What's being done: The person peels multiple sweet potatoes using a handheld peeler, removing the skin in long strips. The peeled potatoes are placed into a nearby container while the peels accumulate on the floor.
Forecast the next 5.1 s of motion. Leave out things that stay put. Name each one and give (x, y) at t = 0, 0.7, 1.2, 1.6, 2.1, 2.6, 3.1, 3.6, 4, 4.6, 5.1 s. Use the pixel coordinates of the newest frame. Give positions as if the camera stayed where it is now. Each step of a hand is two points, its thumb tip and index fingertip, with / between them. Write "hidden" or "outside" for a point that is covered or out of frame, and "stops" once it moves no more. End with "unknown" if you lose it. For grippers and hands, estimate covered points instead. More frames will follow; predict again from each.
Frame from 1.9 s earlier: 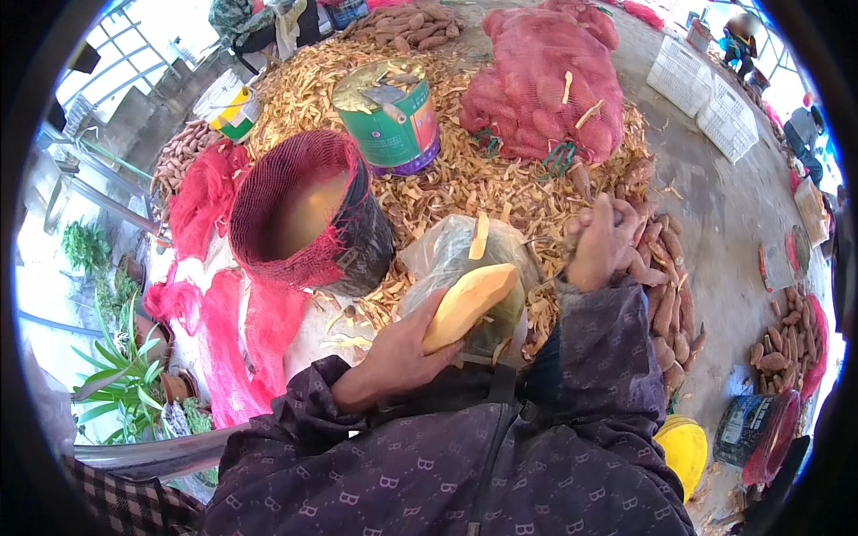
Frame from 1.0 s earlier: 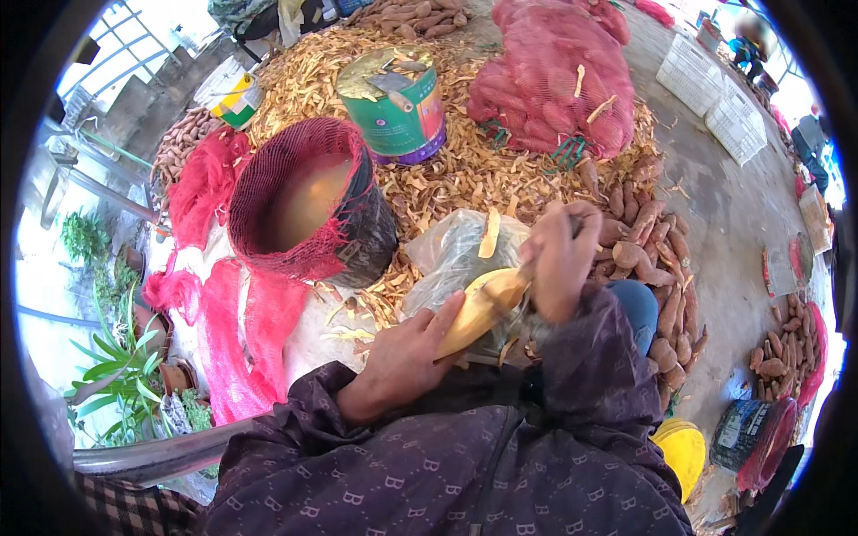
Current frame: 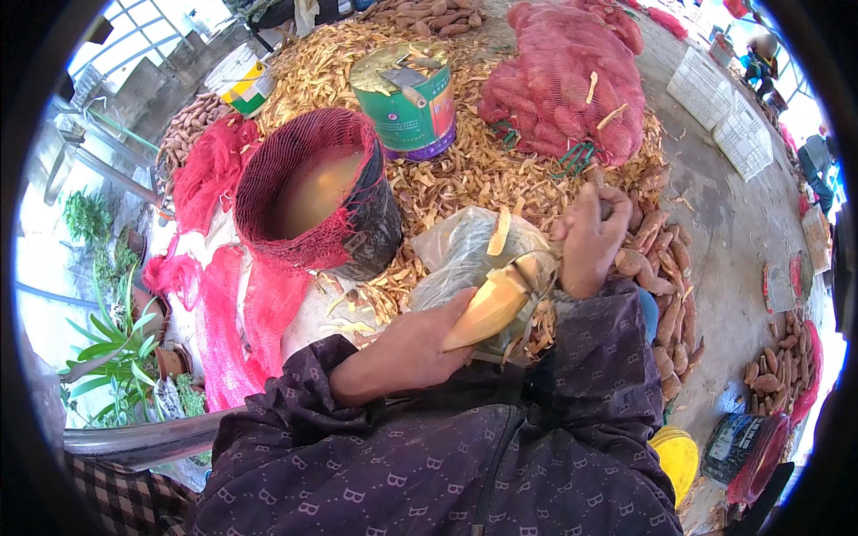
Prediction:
long peeled sweet potato: (489, 307) (477, 298) (480, 302) (475, 293) (474, 287) (480, 287) (487, 291) (487, 294) (481, 288) (316, 207) (311, 215)
metal Y-peeler with gray handle: (554, 255) (591, 246) (586, 244) (575, 246) (564, 243) (555, 236) (538, 251) (557, 237) (535, 263) hidden hidden
left hand: (467, 350)/(473, 288) (453, 344)/(457, 287) (452, 349)/(450, 294) (454, 342)/(453, 284) (459, 343)/(459, 290) (471, 348)/(471, 286) (470, 348)/(481, 283) (467, 352)/(476, 285) (474, 352)/(479, 304) (322, 208)/(336, 208) (298, 205)/(326, 205)
right hand: (595, 184)/(599, 192) (644, 210)/(644, 220) (617, 205)/(619, 212) (612, 211)/(612, 217) (601, 198)/(601, 206) (579, 191)/(581, 196) (576, 180)/(581, 187) (600, 175)/(601, 181) (583, 186)/(586, 189) (628, 230)/(624, 240) (618, 227)/(614, 239)

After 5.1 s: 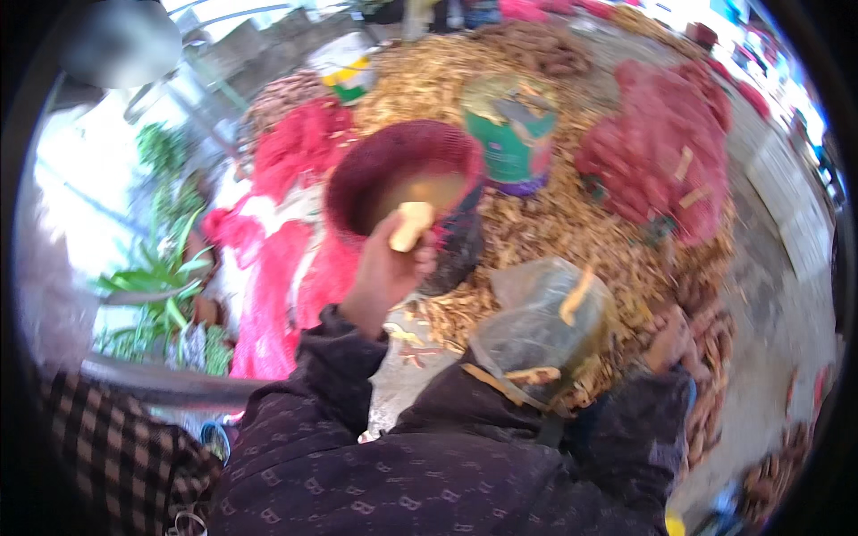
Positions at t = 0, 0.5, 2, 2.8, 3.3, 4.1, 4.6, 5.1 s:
stubby reddish sweet potato: hidden hidden hidden (617, 277) (557, 291) (559, 320) (555, 313) (558, 306)
metal Y-peeler with gray handle: hidden hidden hidden (631, 315) (626, 327) (592, 292) (631, 274) (622, 287)
left hand: (400, 211)/(427, 220) (551, 328)/(556, 261) (585, 302)/(594, 296) (613, 307)/(608, 263) (552, 303)/(561, 281) (563, 356)/(564, 284) (558, 347)/(556, 289) (554, 345)/(550, 292)
right hand: (679, 307)/(673, 317) (725, 387)/(717, 388) (615, 368)/(631, 354) (614, 334)/(614, 282) (666, 293)/(669, 299) (609, 221)/(616, 225) (668, 227)/(672, 235) (658, 251)/(660, 258)

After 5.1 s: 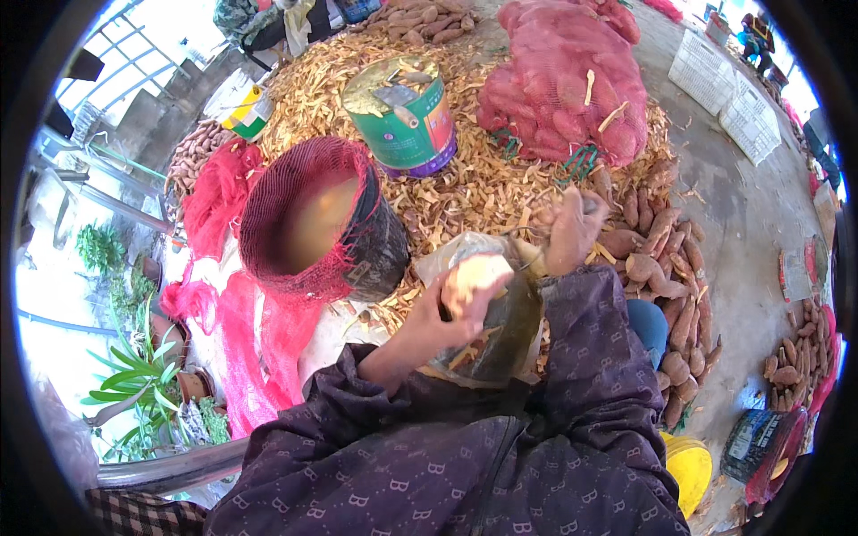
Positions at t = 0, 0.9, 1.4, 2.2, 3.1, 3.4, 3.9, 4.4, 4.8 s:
stubby reddish sweet potato: (475, 285) (469, 310) (474, 297) (470, 307) (480, 309) (485, 304) (496, 310) (493, 309) (497, 317)
metal Y-peeler with gray handle: (543, 240) (487, 273) (502, 271) (512, 272) (518, 300) (523, 263) (515, 285) (507, 283) (536, 253)
left hand: (479, 328)/(465, 272) (483, 340)/(461, 280) (481, 325)/(464, 276) (472, 343)/(459, 283) (481, 349)/(466, 286) (492, 337)/(476, 273) (495, 345)/(481, 281) (492, 348)/(478, 284) (490, 352)/(482, 291)
right hand: (572, 190)/(577, 196) (515, 201)/(528, 200) (540, 186)/(555, 186) (549, 196)/(557, 200) (558, 207)/(567, 205) (561, 184)/(570, 185) (539, 209)/(549, 209) (537, 200)/(549, 200) (564, 195)/(576, 196)

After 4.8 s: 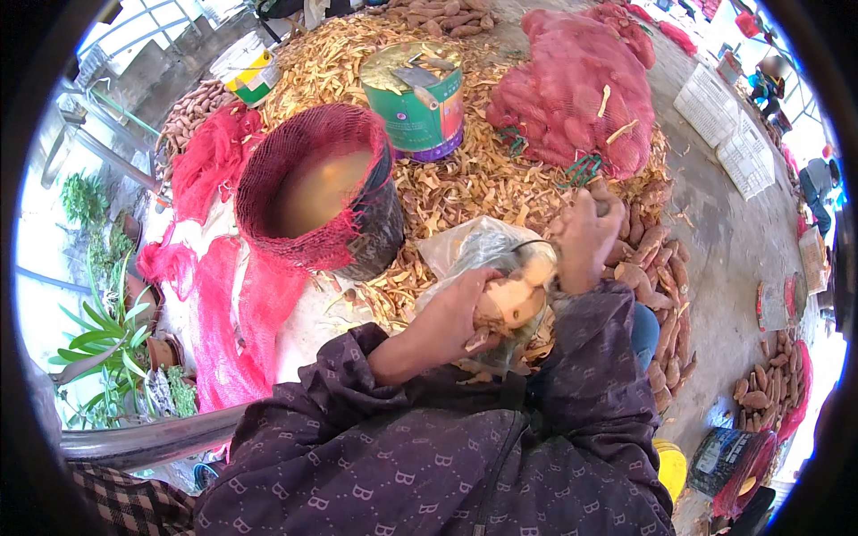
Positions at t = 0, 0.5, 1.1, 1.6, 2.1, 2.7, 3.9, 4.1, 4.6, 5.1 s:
stubby reddish sweet potato: (508, 300) (494, 303) (479, 294) (496, 285) (494, 292) (471, 274) (485, 289) stops
metal Y-peeler with gray handle: (548, 244) (549, 250) (566, 249) (551, 245) (552, 248) (564, 250) (540, 260) (509, 274) (574, 247) (515, 251)
left hand: (498, 334)/(496, 273) (486, 337)/(490, 278) (481, 332)/(477, 269) (503, 321)/(497, 260) (499, 330)/(490, 267) (478, 301)/(457, 265) (488, 317)/(492, 282) (491, 318)/(491, 285) (471, 291)/(492, 297) (469, 276)/(497, 280)
right hand: (584, 193)/(593, 196) (576, 201)/(584, 203) (598, 203)/(604, 209) (603, 184)/(607, 188) (588, 201)/(593, 206) (606, 207)/(613, 212) (602, 195)/(609, 204) (548, 199)/(557, 204) (614, 206)/(619, 213) (550, 190)/(557, 196)

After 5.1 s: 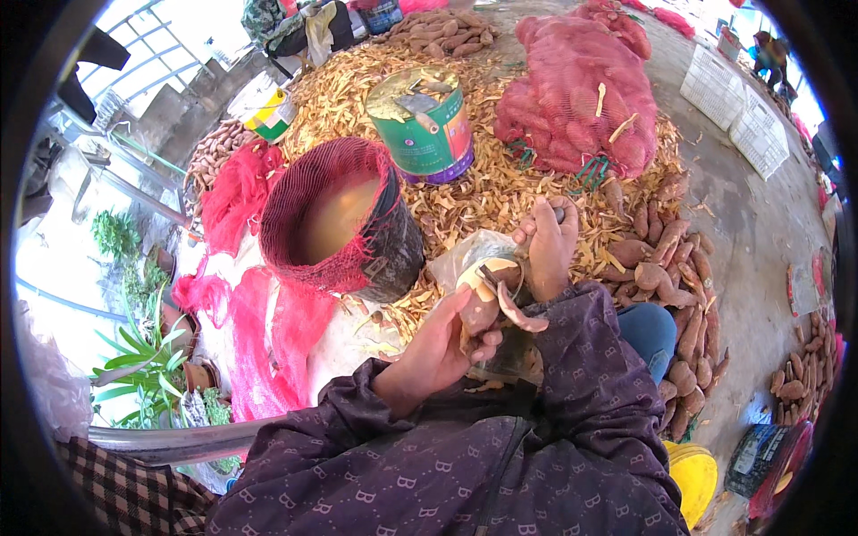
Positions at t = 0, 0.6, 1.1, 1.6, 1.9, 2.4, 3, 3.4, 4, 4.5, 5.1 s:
metal Y-peeler with gray handle: (517, 260) (518, 267) (514, 264) (577, 266) (507, 296) (540, 242) (513, 272) (525, 287) (552, 260) (569, 222) (569, 224)
left hand: (466, 286)/(495, 289) (483, 307)/(501, 304) (502, 326)/(508, 323) (463, 294)/(509, 309) (463, 295)/(504, 312) (463, 294)/(498, 317) (466, 297)/(508, 319) (463, 299)/(496, 327) (459, 300)/(494, 319) (456, 295)/(497, 314) (449, 297)/(492, 320)
right hand: (544, 196)/(553, 200) (543, 194)/(551, 198) (537, 179)/(546, 182) (622, 215)/(630, 221) (534, 221)/(542, 222) (569, 172)/(581, 176) (536, 192)/(544, 194) (555, 196)/(564, 205) (589, 180)/(599, 189) (598, 168)/(608, 175) (596, 165)/(600, 178)

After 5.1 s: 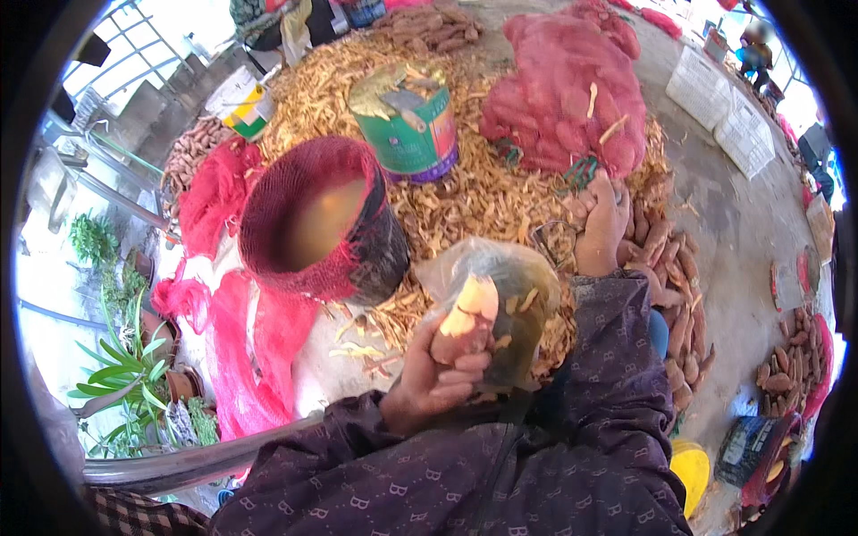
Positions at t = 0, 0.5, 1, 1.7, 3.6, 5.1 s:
stubby reddish sweet potato: (466, 319) (472, 316) (486, 272) (464, 313) (475, 301) (488, 297)
metal Y-peeler with gray handle: (564, 229) (558, 230) (531, 293) (504, 293) (504, 273) (500, 268)
left hand: (444, 306)/(489, 330) (449, 309)/(491, 333) (489, 308)/(487, 260) (453, 312)/(469, 294) (481, 337)/(491, 290) (496, 330)/(487, 285)
right hand: (593, 169)/(597, 183) (587, 174)/(592, 190) (499, 317)/(500, 255) (490, 320)/(469, 278) (527, 196)/(529, 208) (501, 182)/(517, 179)

